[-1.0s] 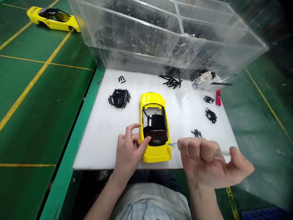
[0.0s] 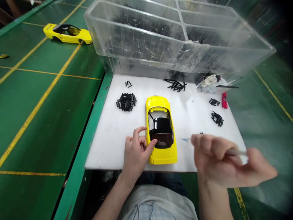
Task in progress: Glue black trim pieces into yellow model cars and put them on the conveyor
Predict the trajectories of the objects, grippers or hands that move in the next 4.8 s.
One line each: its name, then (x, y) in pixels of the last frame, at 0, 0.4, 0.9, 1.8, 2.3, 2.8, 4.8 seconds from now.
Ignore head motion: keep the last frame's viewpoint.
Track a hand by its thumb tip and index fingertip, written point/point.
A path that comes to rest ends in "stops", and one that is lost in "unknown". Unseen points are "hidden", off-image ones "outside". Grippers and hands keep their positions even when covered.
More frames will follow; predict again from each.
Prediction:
clear syringe with blue tip: (220, 148) (222, 121) stops
thin curved black trim strip: hidden hidden (165, 78) (162, 150) (163, 149) (163, 148) hidden
left hand: (154, 139)/(147, 131) (153, 138)/(146, 131) (152, 139)/(146, 132) (149, 147)/(149, 145) (153, 144)/(146, 134) (153, 144)/(146, 133) (63, 49)/(63, 52)
right hand: (247, 143)/(224, 156) (221, 89)/(214, 90) (168, 85)/(164, 86) (174, 156)/(167, 156) (174, 153)/(168, 150) (179, 144)/(172, 140) unknown

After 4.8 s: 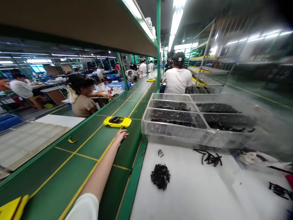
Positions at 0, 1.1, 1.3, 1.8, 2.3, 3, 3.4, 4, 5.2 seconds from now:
yellow model car: (118, 122) (78, 199) (82, 186) outside outside outside outside stops
small white glue bottle: (246, 194) (246, 194) (246, 194) (246, 194) (246, 194) (266, 197) outside (259, 214) (263, 215)
left hand: (124, 128)/(123, 128) (71, 194)/(70, 195) (95, 187)/(80, 192) (219, 219)/(204, 212) (179, 203)/(175, 193) outside outside outside outside

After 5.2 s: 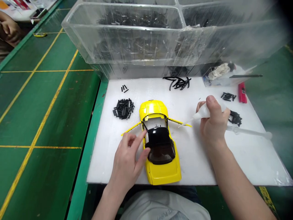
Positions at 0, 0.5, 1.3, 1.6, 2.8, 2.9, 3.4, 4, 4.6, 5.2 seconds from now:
small white glue bottle: (206, 110) (204, 110) (204, 110) (192, 112) (191, 112) (193, 112) (189, 114) (196, 111) (194, 107) (159, 119)
left hand: (146, 147)/(146, 135) (145, 146)/(149, 142) (154, 138)/(151, 129) (152, 141)/(150, 134) (149, 138)/(142, 139) (149, 138)/(142, 139) (141, 137)/(136, 130) (136, 135)/(135, 132) (141, 146)/(146, 143) (139, 149)/(143, 143)
right hand: (207, 97)/(209, 114) (199, 99)/(204, 118) (201, 99)/(205, 117) (186, 103)/(196, 121) (184, 103)/(194, 121) (186, 102)/(196, 121) (182, 105)/(192, 122) (192, 100)/(195, 117) (203, 86)/(198, 117) (153, 106)/(160, 125)

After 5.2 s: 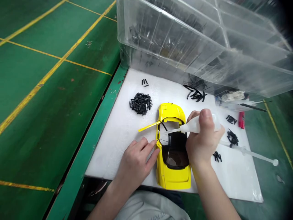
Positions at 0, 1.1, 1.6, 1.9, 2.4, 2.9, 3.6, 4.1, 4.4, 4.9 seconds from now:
small white glue bottle: (200, 124) (182, 128) (179, 131) (181, 130) (236, 104) (212, 104) (211, 108) stops
short black trim piece: hidden hidden hidden hidden hidden hidden (221, 155) outside (268, 216) (202, 141)
left hand: (157, 149)/(158, 143) (156, 149)/(158, 146) (155, 149)/(159, 146) (155, 148)/(159, 146) (155, 148)/(159, 145) (151, 145)/(153, 138) (149, 149)/(147, 142) (257, 205)/(234, 215) (242, 201)/(231, 218) (163, 150)/(164, 143)
right hand: (201, 110)/(197, 130) (169, 118)/(180, 137) (167, 122)/(178, 141) (168, 122)/(180, 140) (242, 105)/(221, 114) (204, 109)/(207, 109) (217, 153)/(213, 152) (255, 215)/(272, 214) (248, 208)/(250, 203) (200, 142)/(196, 138)

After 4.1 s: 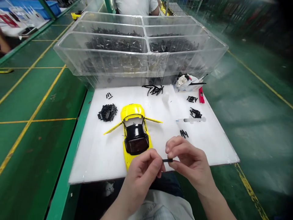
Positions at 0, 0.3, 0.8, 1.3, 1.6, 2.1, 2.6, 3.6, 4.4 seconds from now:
short black trim piece: (167, 160) (164, 159) (148, 126) (143, 127) (144, 127) (144, 127) (145, 129) (145, 127) hidden
left hand: (162, 156)/(161, 171) (158, 157)/(159, 174) (120, 143)/(122, 138) (117, 141)/(119, 138) (117, 142)/(120, 138) (119, 141)/(122, 139) (145, 123)/(148, 122) (144, 118)/(149, 115) (113, 112)/(113, 114)
right hand: (169, 164)/(169, 158) (165, 161)/(165, 157) (150, 128)/(147, 126) (145, 128)/(142, 127) (145, 128)/(142, 126) (146, 128)/(143, 130) (150, 133)/(146, 133) (160, 125)/(157, 122) (156, 126)/(155, 134)

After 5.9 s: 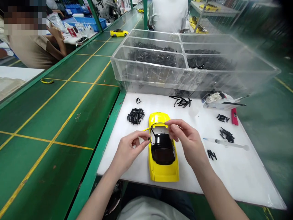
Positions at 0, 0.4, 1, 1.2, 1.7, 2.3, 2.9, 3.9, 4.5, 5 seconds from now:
clear syringe with blue tip: (228, 144) (228, 144) (228, 144) (228, 144) (228, 144) (228, 144) (228, 144) (228, 144) (227, 144) (226, 168)
left hand: (149, 140)/(150, 137) (150, 137)/(152, 136) (150, 138)/(152, 135) (150, 139)/(152, 136) (150, 138)/(152, 136) (151, 139)/(152, 138) (150, 140)/(148, 143) (133, 136)/(135, 135) (143, 149)/(147, 145) (154, 154)/(149, 141)
right hand: (170, 126)/(164, 127) (178, 133)/(172, 134) (178, 134)/(173, 135) (178, 134)/(173, 135) (179, 135)/(174, 135) (177, 133)/(172, 135) (151, 132)/(146, 131) (213, 146)/(209, 145) (217, 144)/(223, 141) (259, 195)/(251, 191)

